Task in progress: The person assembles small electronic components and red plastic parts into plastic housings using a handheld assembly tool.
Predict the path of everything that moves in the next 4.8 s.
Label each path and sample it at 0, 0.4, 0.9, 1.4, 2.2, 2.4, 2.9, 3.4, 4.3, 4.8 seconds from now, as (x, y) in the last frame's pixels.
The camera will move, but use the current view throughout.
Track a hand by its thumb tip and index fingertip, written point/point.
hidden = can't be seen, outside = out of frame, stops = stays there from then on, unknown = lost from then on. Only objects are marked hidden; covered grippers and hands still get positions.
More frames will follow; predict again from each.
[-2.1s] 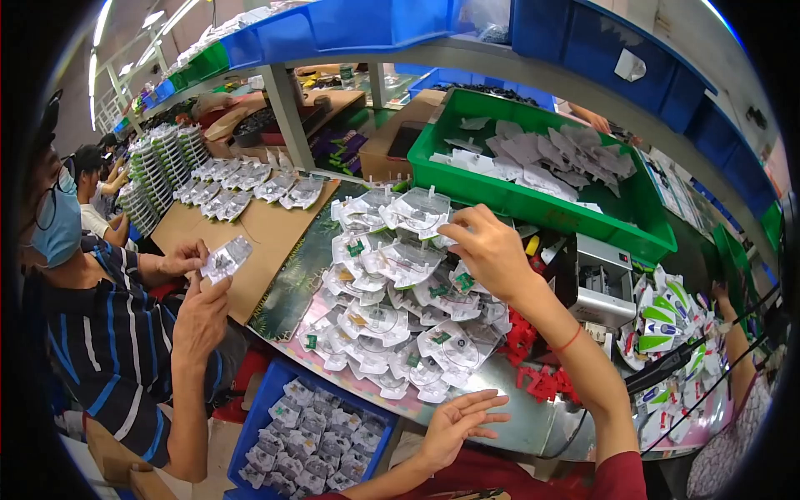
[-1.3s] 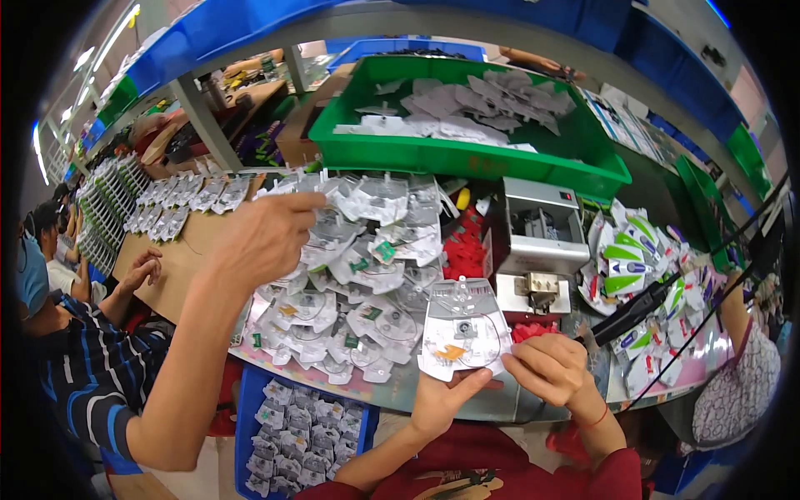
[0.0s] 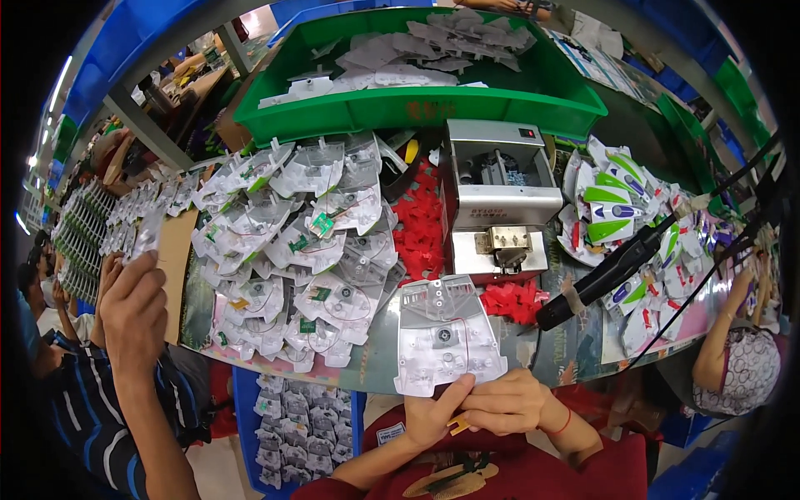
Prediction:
white and clear plastic housing with wired circuit board: (445, 335) (392, 336) (413, 337) (431, 333) (442, 346) (441, 348) (415, 365) (427, 406) (474, 416) (480, 416)
small red plastic part: hidden hidden hidden (509, 313) (459, 351) (455, 352) (427, 372) (424, 419) (465, 429) (468, 428)
small red plastic part: hidden hidden hidden hidden hidden hidden (440, 306) (451, 336) (474, 403) (474, 402)
left hand: (463, 379)/(457, 362) (399, 372)/(398, 345) (424, 375)/(416, 346) (443, 370)/(429, 350) (464, 379)/(457, 365) (461, 381)/(459, 369) (417, 393)/(409, 375) (409, 417)/(409, 394) (455, 421)/(467, 403) (458, 415)/(472, 391)
right hand: (468, 417)/(469, 415) (530, 344)/(526, 330) (533, 325)/(529, 311) (527, 327)/(527, 319) (486, 381)/(475, 363) (480, 384)/(472, 365) (441, 405)/(431, 390) (446, 319)/(440, 311) (473, 400)/(465, 396) (472, 394)/(468, 392)

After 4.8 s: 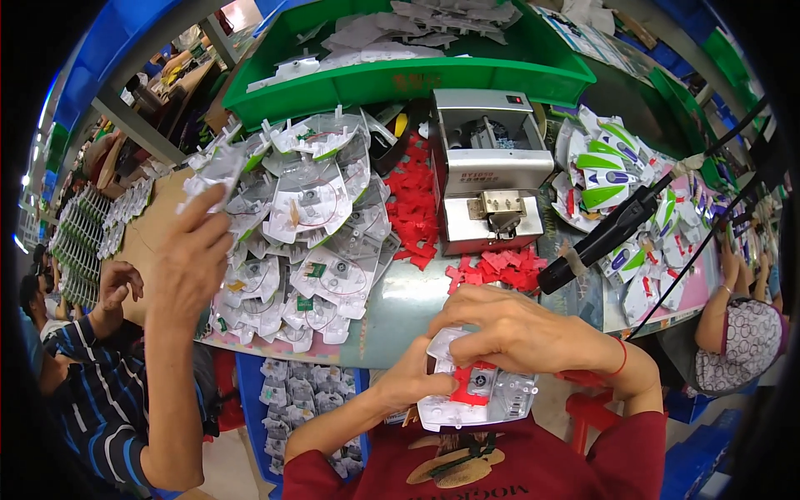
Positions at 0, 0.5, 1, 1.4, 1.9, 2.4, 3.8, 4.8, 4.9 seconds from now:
white and clear plastic housing with wired circuit board: (480, 384) (475, 362) (471, 333) (472, 314) (458, 319) (464, 318) (510, 334) (501, 342) (501, 342)
white plastic cover plate: hidden hidden hidden (451, 24) (458, 84) (520, 305) (548, 324) (523, 334) (523, 333)
small red plastic part: (469, 397) (469, 374) (465, 351) (470, 329) (455, 335) (468, 334) (510, 351) (499, 355) (499, 354)
small red plastic part: (472, 369) (463, 351) (459, 324) (463, 309) (446, 307) (456, 304) (503, 317) (492, 334) (492, 333)
left hand: (458, 384)/(471, 359) (451, 363)/(463, 342) (444, 340)/(443, 312) (453, 336)/(452, 309) (435, 326)/(445, 307) (448, 327)/(455, 302) (500, 339)/(510, 304) (493, 351)/(498, 310) (493, 352)/(498, 308)
right hand: (470, 361)/(466, 359) (463, 343)/(453, 335) (477, 50)/(465, 39) (456, 32)/(454, 28) (516, 104)/(494, 77) (542, 282)/(527, 257) (566, 322)/(567, 311) (520, 383)/(525, 292) (519, 379)/(524, 291)

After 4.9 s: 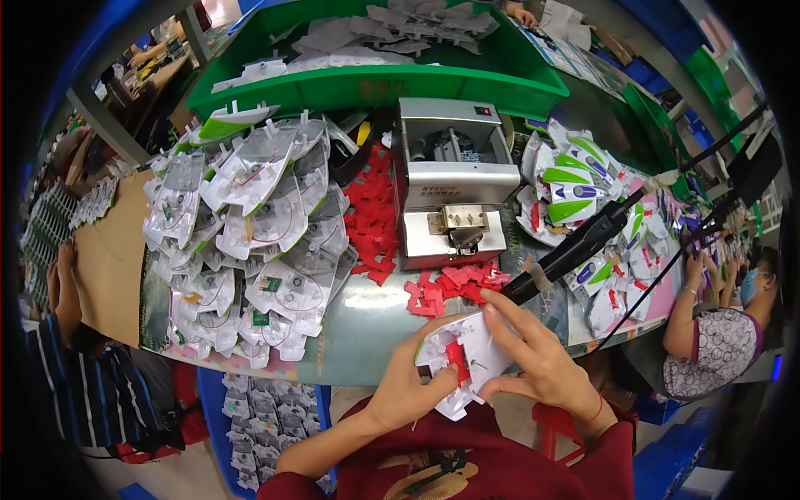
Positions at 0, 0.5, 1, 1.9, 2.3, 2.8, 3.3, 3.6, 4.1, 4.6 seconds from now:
white and clear plastic housing with wired circuit board: (465, 361) (445, 353) (420, 343) (408, 321) (416, 325) (425, 333) (431, 331) (440, 337) (448, 343) (437, 329)
black electric screwdriver: (569, 255) (569, 255) (565, 246) (579, 191) (592, 266) (613, 294) (581, 183) (592, 227) (593, 292) (618, 262)
white plastic cover plate: (488, 352) (469, 344) (442, 335) (426, 307) (434, 311) (447, 322) (450, 322) (459, 332) (465, 341) (454, 317)
small red plastic part: (455, 352) (433, 348) (403, 339) (395, 319) (404, 322) (415, 329) (419, 325) (431, 331) (440, 336) (427, 326)
left hand: (456, 371)/(461, 326) (456, 362)/(453, 342) (426, 353)/(417, 321) (419, 326)/(414, 302) (428, 330)/(425, 306) (437, 342)/(435, 318) (439, 337)/(438, 314) (449, 348)/(446, 318) (457, 351)/(460, 328) (449, 340)/(449, 312)
right hand: (485, 398)/(489, 310) (472, 378)/(479, 309) (523, 270)/(539, 247) (472, 241)/(477, 225) (464, 325)/(529, 219) (498, 358)/(501, 326) (466, 232)/(473, 224) (478, 296)/(478, 285) (465, 355)/(477, 325) (484, 264)/(491, 248)

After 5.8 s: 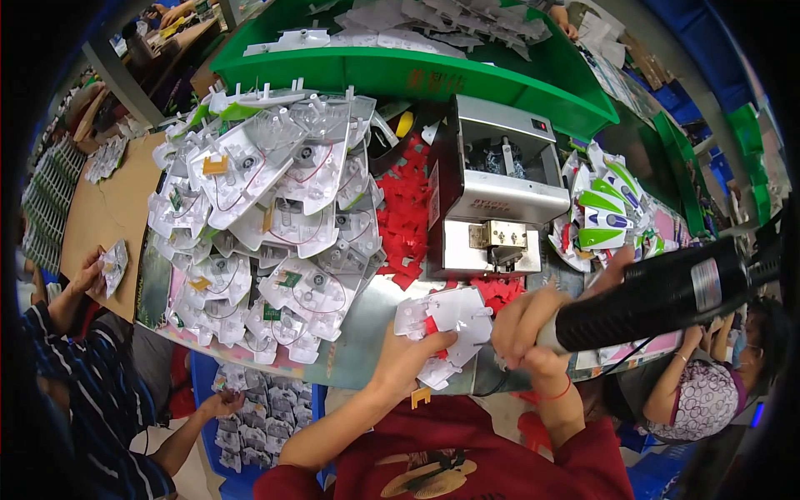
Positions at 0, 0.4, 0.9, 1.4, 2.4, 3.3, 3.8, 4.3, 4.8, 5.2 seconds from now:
white and clear plastic housing with wired circuit board: (442, 330) (453, 337) (450, 343) (475, 364) (637, 329) hidden hidden hidden hidden hidden
white and clear plastic housing with wired circuit board: (248, 165) (248, 165) (248, 165) (248, 165) (248, 165) (248, 165) (246, 159) (336, 308) (405, 350) (417, 356)
black electric screwdriver: (644, 299) (621, 360) (646, 323) (608, 278) stops
white plastic cover plate: (461, 320) (473, 326) (470, 331) (491, 364) hidden hidden hidden hidden hidden hidden
small red plastic part: (430, 325) (442, 330) (436, 341) hidden hidden hidden hidden hidden hidden hidden
left hand: (454, 338)/(452, 310) (464, 347)/(459, 319) (460, 353)/(453, 319) (477, 382)/(490, 335) (502, 396)/(518, 354) (389, 357)/(398, 320) (313, 329)/(325, 291) (371, 367)/(360, 308) (425, 399)/(420, 355) (433, 407)/(430, 364)
right hand: (527, 355)/(525, 320) (496, 413)/(566, 342) (550, 362)/(545, 351) (590, 308)/(627, 281) (673, 315)/(669, 311) (361, 226)/(302, 201) (277, 205)/(250, 194) (423, 334)/(401, 339) (478, 367)/(461, 359) (478, 369)/(465, 361)

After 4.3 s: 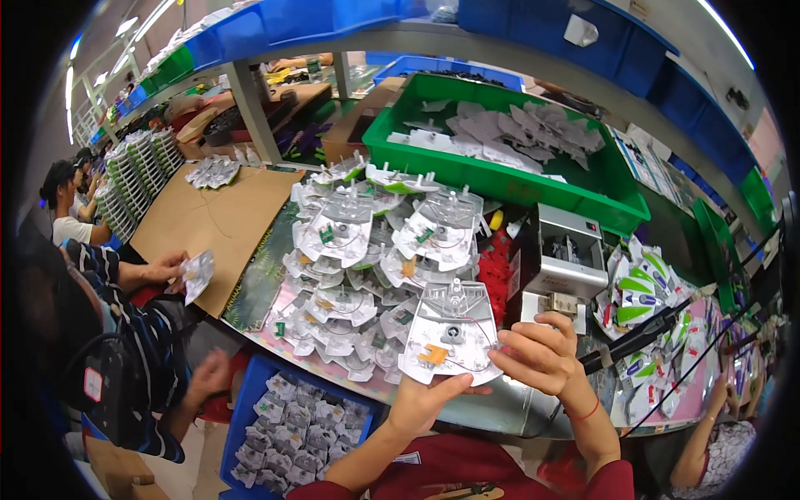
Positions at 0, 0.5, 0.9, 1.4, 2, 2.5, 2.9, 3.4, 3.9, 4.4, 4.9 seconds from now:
white and clear plastic housing with wired circuit board: (451, 332) (493, 368) (500, 375) (500, 372) (500, 372) (499, 357) (498, 359) (495, 364) (446, 355) (460, 353) (470, 358)
left hand: (465, 378)/(463, 338) (495, 413)/(495, 381) (498, 422)/(500, 390) (500, 419)/(501, 385) (503, 418)/(503, 386) (507, 406)/(506, 385) (495, 413)/(497, 398) (495, 405)/(491, 389) (445, 389)/(450, 368) (459, 390)/(461, 364) (468, 393)/(469, 370)
right hand: (506, 356)/(495, 353) (538, 385)/(529, 374) (537, 389)/(530, 379) (545, 386)/(531, 373) (534, 370)/(520, 354) (518, 406)/(512, 384) (494, 430)/(494, 421) (487, 444)/(488, 437) (552, 389)/(545, 379) (544, 378)/(540, 366) (526, 385)/(532, 379)

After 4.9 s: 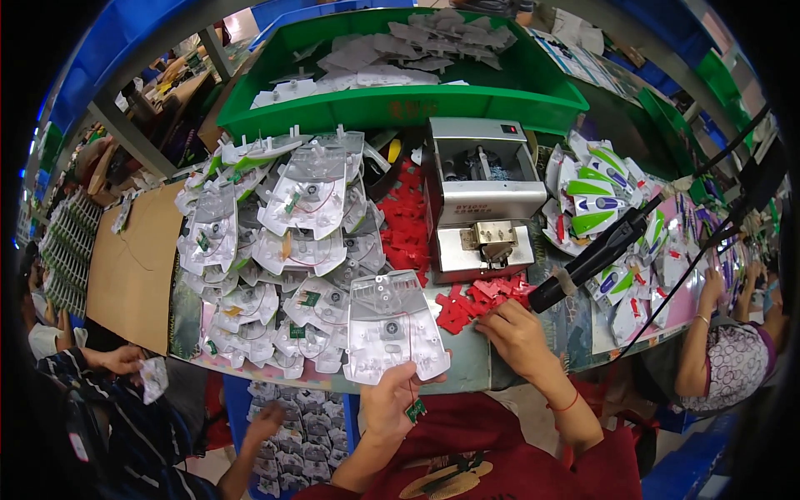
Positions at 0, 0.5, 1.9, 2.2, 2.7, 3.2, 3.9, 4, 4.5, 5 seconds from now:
white and clear plastic housing with wired circuit board: (392, 327) (401, 327) (417, 348) (403, 360) (413, 402) (431, 396) (465, 414) (464, 410) (464, 378) (467, 355)
small red plastic part: (481, 312) (477, 316) (426, 353) (415, 371) (412, 415) (425, 411) (458, 427) (457, 424) (458, 389) (463, 377)
small red plastic part: hidden hidden hidden (414, 287) (413, 286) (431, 353) (454, 405) (456, 401) (451, 371) (456, 350)
left hand: (405, 367)/(405, 335) (421, 363)/(402, 333) (433, 380)/(427, 364) (405, 388)/(382, 361) (396, 413)/(395, 394) (412, 407)/(422, 376) (447, 418)/(456, 399) (446, 412)/(454, 395) (442, 381)/(454, 359) (449, 372)/(453, 335)
right hand: (481, 332)/(486, 325) (489, 327)/(493, 321) (454, 382)/(441, 365) (428, 399)/(417, 389) (434, 312)/(422, 299) (447, 347)/(439, 338) (458, 396)/(453, 395) (457, 391)/(451, 391) (458, 361)/(438, 354) (443, 78)/(434, 68)

